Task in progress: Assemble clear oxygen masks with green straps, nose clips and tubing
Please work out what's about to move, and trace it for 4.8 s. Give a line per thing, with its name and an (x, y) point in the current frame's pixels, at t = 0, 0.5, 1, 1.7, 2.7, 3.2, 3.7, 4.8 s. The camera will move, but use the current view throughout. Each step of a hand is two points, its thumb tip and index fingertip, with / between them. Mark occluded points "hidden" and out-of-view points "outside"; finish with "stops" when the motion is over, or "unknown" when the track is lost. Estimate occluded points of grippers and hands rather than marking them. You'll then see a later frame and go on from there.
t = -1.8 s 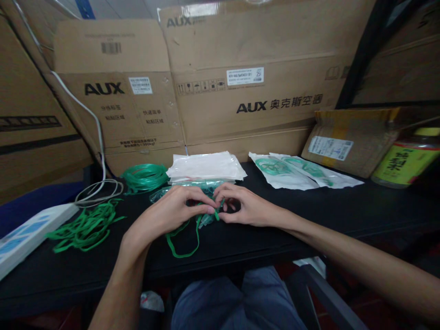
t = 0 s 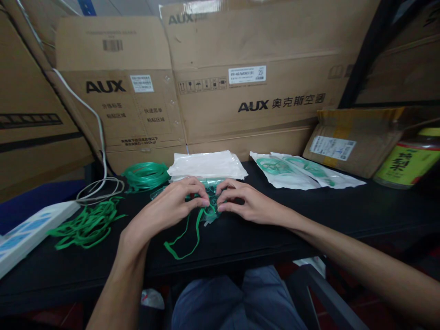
clear green oxygen mask: (212, 206) (218, 209) (214, 210) (215, 210) (215, 210) (215, 211) (218, 211) (221, 203)
green elastic strap: (188, 236) (186, 226) (188, 215) (189, 224) (189, 225) (214, 198) (216, 198) (219, 197)
left hand: (211, 200)/(208, 205) (191, 181)/(188, 185) (214, 199)/(208, 202) (219, 201)/(212, 202) (216, 202)/(210, 201) (218, 202)/(212, 207) (211, 209)/(212, 214) (214, 206)/(214, 213)
right hand: (218, 210)/(217, 212) (222, 210)/(221, 212) (222, 207)/(222, 209) (223, 205)/(222, 201) (221, 206)/(221, 208) (220, 206)/(217, 209) (221, 205)/(218, 209) (224, 198)/(221, 203)

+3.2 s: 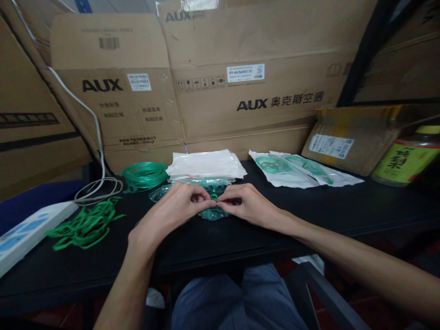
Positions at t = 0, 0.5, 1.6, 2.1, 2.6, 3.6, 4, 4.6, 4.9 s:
clear green oxygen mask: (214, 210) (217, 210) (220, 203) (216, 204) (215, 206) (219, 201) (218, 207) (223, 197) (219, 198)
green elastic strap: (213, 197) (215, 197) (218, 196) hidden hidden (194, 219) (193, 218) (192, 234) (185, 211)
left hand: (217, 201)/(211, 207) (210, 208)/(211, 213) (213, 205)/(213, 212) (217, 198)/(212, 203) (216, 199)/(210, 202) (218, 200)/(213, 204) (217, 193)/(211, 204) (221, 205)/(214, 215) (199, 176)/(196, 183)
right hand: (219, 205)/(216, 209) (220, 204)/(218, 208) (223, 197)/(220, 202) (220, 200)/(218, 203) (219, 201)/(216, 204) (222, 196)/(221, 200) (219, 204)/(215, 205) (225, 193)/(224, 197) (225, 194)/(223, 198)

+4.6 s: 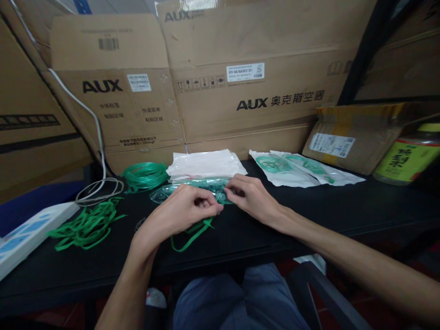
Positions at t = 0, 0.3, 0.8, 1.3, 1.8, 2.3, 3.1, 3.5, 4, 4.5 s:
clear green oxygen mask: (223, 197) (220, 198) (219, 201) (217, 205) (215, 203) (219, 187) (219, 190) (217, 204) (220, 218) (225, 220)
green elastic strap: (192, 234) (186, 211) (66, 204) (82, 225) hidden hidden hidden hidden hidden hidden
metal nose clip: hidden hidden hidden hidden hidden (214, 178) (212, 187) (210, 201) (211, 217) (214, 220)
left hand: (221, 205)/(215, 215) (199, 176)/(196, 183) (64, 171)/(59, 180) unknown
right hand: (226, 192)/(224, 197) (225, 194)/(223, 198) (223, 196)/(222, 200) (221, 202)/(218, 202) (221, 198)/(216, 197) (221, 188)/(215, 180) (220, 195)/(211, 181) (215, 203)/(208, 200) (216, 217)/(210, 211) (219, 221)/(212, 216)

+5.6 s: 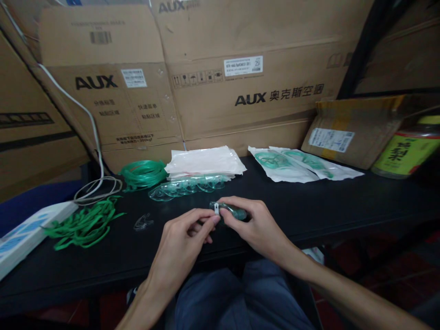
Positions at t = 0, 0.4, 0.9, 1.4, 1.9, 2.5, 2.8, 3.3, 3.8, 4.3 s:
clear green oxygen mask: (228, 213) (227, 214) (228, 214) (228, 214) (229, 213) (222, 217) (220, 218) (217, 218) (217, 218) (220, 217)
metal nose clip: (217, 209) (216, 209) (217, 208) (218, 210) (219, 209) (208, 211) (207, 216) (204, 217) stops
left hand: (217, 220)/(219, 219) (218, 219)/(219, 218) (220, 219)/(221, 216) (219, 219)/(219, 216) (220, 219)/(220, 218) (205, 217)/(211, 206) (208, 229)/(211, 207) (204, 229)/(206, 209) (203, 229)/(207, 215) (204, 228)/(208, 214)
right hand: (221, 212)/(213, 207) (221, 211)/(210, 206) (222, 210)/(209, 205) (222, 210)/(210, 206) (224, 209)/(212, 207) (216, 225)/(207, 206) (215, 221)/(212, 211) (216, 230)/(209, 208) (215, 230)/(208, 213) (214, 222)/(210, 211)

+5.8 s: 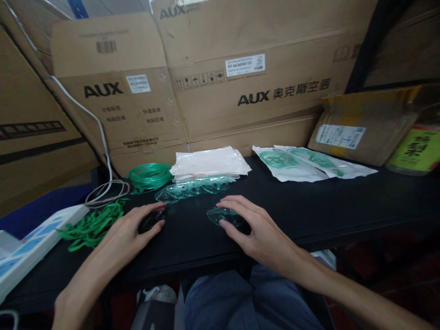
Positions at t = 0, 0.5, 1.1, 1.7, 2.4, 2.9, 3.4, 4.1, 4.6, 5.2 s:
clear green oxygen mask: (223, 216) (223, 217) (223, 217) (223, 217) (223, 215) (219, 218) (219, 214) (229, 167) (224, 183) (223, 184)
left hand: (166, 221)/(166, 205) (159, 230)/(159, 223) (146, 229)/(149, 220) (161, 228)/(162, 218) (161, 227)/(158, 215) (209, 217)/(209, 226) (209, 215)/(211, 212) (219, 175)/(218, 170) (216, 187)/(217, 177) (214, 188)/(215, 178)
right hand: (222, 223)/(215, 207) (223, 222)/(214, 209) (222, 223)/(214, 211) (222, 223)/(214, 212) (223, 222)/(215, 206) (225, 225)/(211, 213) (219, 226)/(215, 202) (233, 160)/(231, 157) (230, 172)/(230, 171) (230, 176)/(227, 178)

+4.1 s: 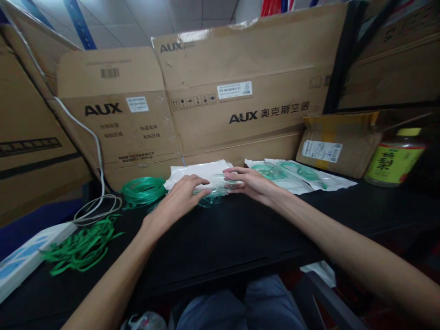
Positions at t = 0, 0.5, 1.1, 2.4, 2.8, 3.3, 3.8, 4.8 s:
clear green oxygen mask: (220, 182) (216, 197) (215, 199) (221, 195) (221, 195) (221, 195) hidden hidden
white pouch with mask and tubing: (276, 175) (276, 175) (276, 175) (276, 175) (272, 174) (273, 159) (246, 163) (238, 147)
left hand: (211, 189)/(210, 184) (208, 201)/(210, 191) (206, 202)/(208, 192) (208, 187)/(209, 184) (210, 188)/(213, 189) (235, 168)/(237, 180) (232, 154)/(241, 158) (242, 157)/(238, 152)
right hand: (224, 175)/(223, 172) (222, 186)/(222, 186) (223, 190)/(219, 192) (257, 172)/(251, 168) (282, 181)/(271, 171) (284, 148)/(275, 149) (259, 159)/(256, 153) (258, 155)/(259, 156)

